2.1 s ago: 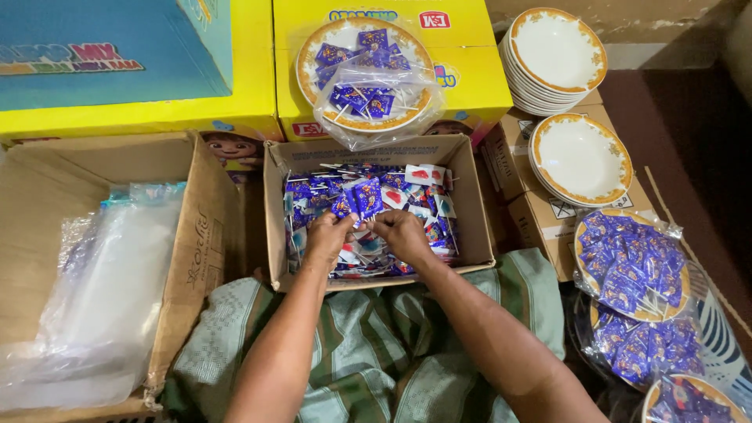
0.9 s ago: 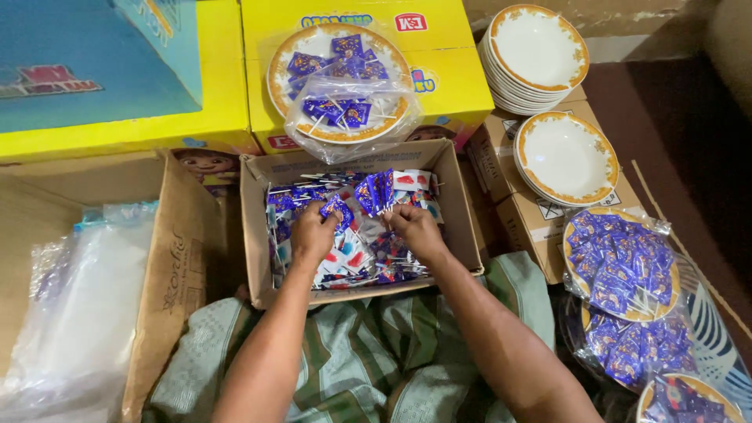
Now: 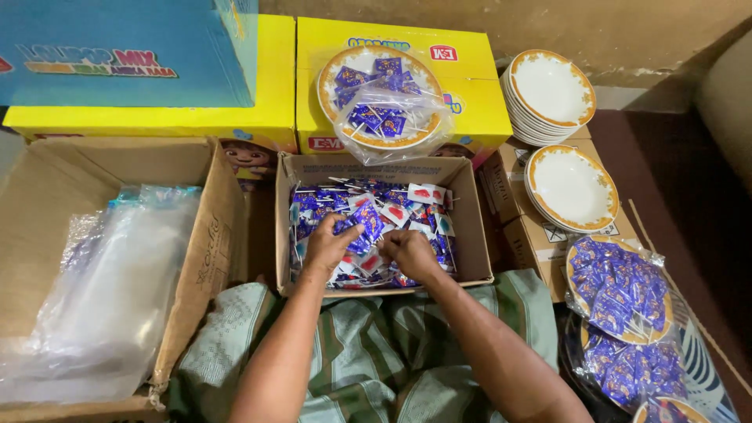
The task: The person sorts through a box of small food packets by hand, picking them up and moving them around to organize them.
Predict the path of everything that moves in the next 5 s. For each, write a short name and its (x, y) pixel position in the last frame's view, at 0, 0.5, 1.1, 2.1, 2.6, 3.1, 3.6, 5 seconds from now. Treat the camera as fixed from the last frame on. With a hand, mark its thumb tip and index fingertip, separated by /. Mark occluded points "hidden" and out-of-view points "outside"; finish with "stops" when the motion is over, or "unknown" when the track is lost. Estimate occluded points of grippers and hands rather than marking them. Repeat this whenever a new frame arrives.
bunch of purple lollipop packets: (362, 227) (368, 232) (395, 124) (379, 78) (383, 77) (383, 77) (383, 77) hidden
left hand: (363, 226)/(346, 218) (360, 229)/(357, 220) (360, 226)/(357, 224) (371, 239)/(362, 239) (355, 234)/(352, 238) (334, 228)/(334, 233) (352, 234)/(345, 241) (342, 232)/(333, 224)
right hand: (378, 246)/(379, 254) (385, 254)/(381, 264) (413, 142)/(407, 149) (365, 126)/(377, 107) (374, 135)/(376, 108) (386, 217)/(383, 215) (368, 233)/(365, 209) (399, 225)/(396, 218)

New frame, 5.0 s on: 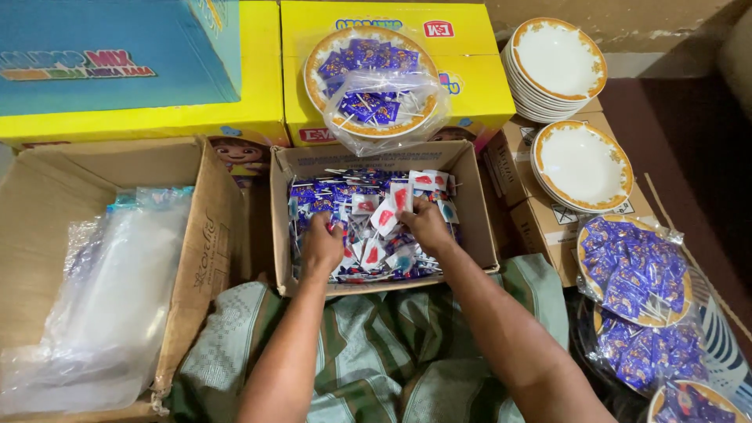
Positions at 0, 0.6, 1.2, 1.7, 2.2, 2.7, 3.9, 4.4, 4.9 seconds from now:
bunch of purple and white lollipop packets: (392, 207) (372, 210) (365, 213) (331, 206) (338, 207) (340, 206) (339, 209) (317, 205) (320, 206)
left hand: (340, 225)/(331, 217) (369, 237)/(361, 234) (360, 227)/(347, 219) (333, 220)/(325, 213) (342, 220)/(335, 217) (337, 215)/(327, 209) (329, 208)/(322, 209) (324, 208)/(312, 207) (325, 209)/(315, 207)
right hand: (399, 215)/(396, 208) (374, 224)/(373, 216) (367, 231)/(373, 223) (385, 238)/(383, 241) (371, 215)/(375, 226) (357, 229)/(357, 234) (358, 227)/(359, 229) (373, 230)/(369, 229) (386, 210)/(385, 209)

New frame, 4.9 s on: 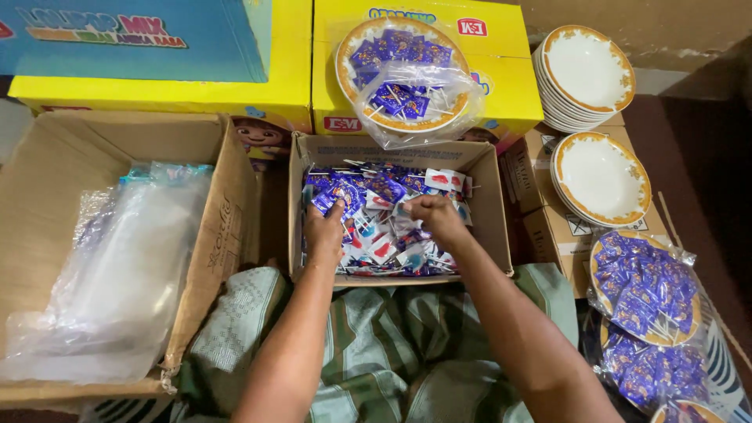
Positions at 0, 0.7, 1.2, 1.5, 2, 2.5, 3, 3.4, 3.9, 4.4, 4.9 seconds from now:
clear plastic bag: (417, 100) (417, 100) (417, 100) (417, 100) (417, 100) (417, 100) (417, 100) (417, 100) (417, 100) (410, 81) (411, 84)
bunch of purple and white lollipop packets: (336, 196) (329, 198) (333, 197) (338, 200) (337, 197) (344, 195) (350, 196) (370, 213) (382, 209) (402, 105) (395, 91)
left hand: (341, 200)/(331, 197) (339, 198)/(325, 195) (342, 199)/(330, 196) (349, 202)/(339, 198) (344, 193)/(336, 189) (344, 193)/(335, 186) (354, 199)/(340, 189) (368, 211)/(361, 198) (376, 198)/(372, 189) (377, 91)/(369, 91) (369, 108)/(353, 95)
right hand: (404, 206)/(403, 205) (372, 218)/(369, 224) (391, 221)/(395, 216) (371, 198)/(375, 192) (359, 215)/(346, 205) (352, 219)/(359, 223) (361, 217)/(367, 235) (385, 231)/(389, 246) (409, 223)/(415, 240) (430, 119)/(428, 136) (409, 123)/(421, 100)

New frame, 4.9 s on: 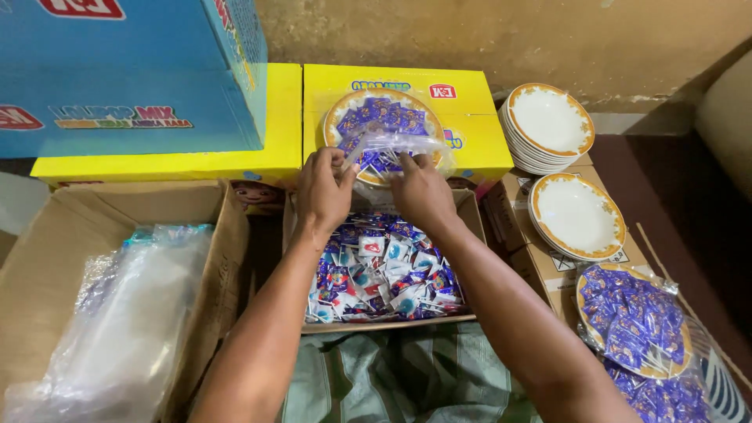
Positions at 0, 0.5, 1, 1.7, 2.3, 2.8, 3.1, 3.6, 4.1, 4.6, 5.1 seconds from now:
clear plastic bag: (390, 146) (398, 163) stops
bunch of purple and white lollipop packets: (381, 147) (377, 130) (380, 123) hidden hidden hidden hidden hidden hidden hidden hidden
bunch of purple lollipop packets: hidden hidden hidden (333, 252) (347, 272) (340, 267) (339, 266) (341, 261) (339, 260) (336, 257) (343, 262)
left hand: (354, 168)/(340, 158) (338, 195)/(325, 189) (350, 276)/(339, 275) (345, 264)/(341, 254) (346, 276)/(340, 269) (340, 271)/(334, 266) (338, 271)/(333, 267) (343, 264)/(337, 257) (334, 263)/(332, 254) (341, 265)/(323, 252) (356, 263)/(339, 257)
right hand: (392, 178)/(401, 157) (367, 179)/(371, 158) (429, 239)/(432, 220) (404, 265)/(402, 253) (397, 258)/(390, 227) (405, 259)/(398, 244) (413, 263)/(409, 254) (392, 254)/(397, 256) (372, 268)/(370, 273) (375, 266)/(377, 273) (363, 288)/(364, 275)

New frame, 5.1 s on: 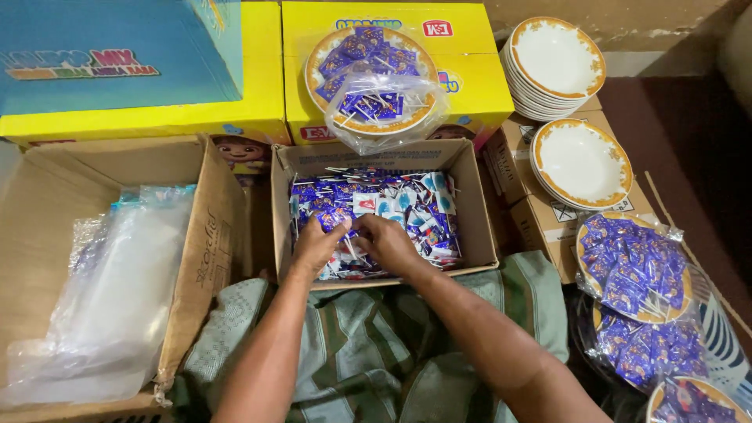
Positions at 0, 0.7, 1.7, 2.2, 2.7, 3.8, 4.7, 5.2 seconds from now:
bunch of purple lollipop packets: (334, 219) (308, 215) (324, 210) (343, 210) (322, 209) (337, 208) (341, 210) (365, 222)
left hand: (348, 219)/(331, 214) (319, 215)/(306, 217) (336, 214)/(324, 214) (352, 222)/(343, 218) (332, 213)/(320, 212) (345, 220)/(331, 213) (348, 212)/(331, 203) (351, 218)/(350, 199)
right hand: (355, 244)/(355, 230) (356, 268)/(362, 257) (368, 222)/(370, 231) (362, 229)/(365, 238) (365, 241)/(364, 242) (356, 218)/(362, 216) (349, 236)/(344, 249) (378, 239)/(381, 252)

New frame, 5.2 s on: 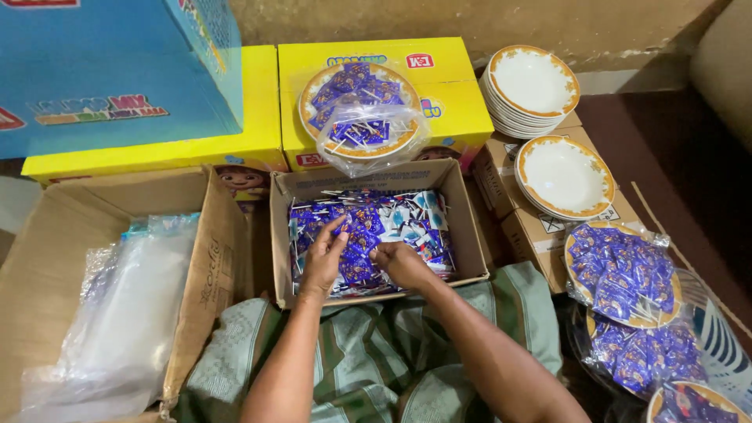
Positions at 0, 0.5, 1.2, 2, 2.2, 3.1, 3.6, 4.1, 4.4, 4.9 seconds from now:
bunch of purple lollipop packets: (358, 239) (385, 174) (364, 124) (364, 110) (363, 110) hidden hidden hidden hidden hidden
red and white lollipop packets: hidden hidden hidden hidden hidden hidden hidden (389, 248) (378, 239) (384, 231)
left hand: (344, 235)/(343, 217) (303, 166)/(302, 164) (323, 138)/(319, 139) (323, 228)/(313, 227) (329, 241)/(324, 240) (327, 246)/(320, 253) (327, 250)/(321, 256) (329, 249)/(322, 256) (336, 251)/(331, 258) (331, 250)/(329, 254)
right hand: (372, 255)/(376, 267) (406, 191)/(411, 205) (396, 124)/(392, 131) (364, 153)/(366, 140) (400, 175)/(402, 181) (358, 240)/(363, 203) (387, 261)/(371, 253) (389, 262)/(388, 242) (385, 243)/(385, 242) (395, 227)/(394, 229)

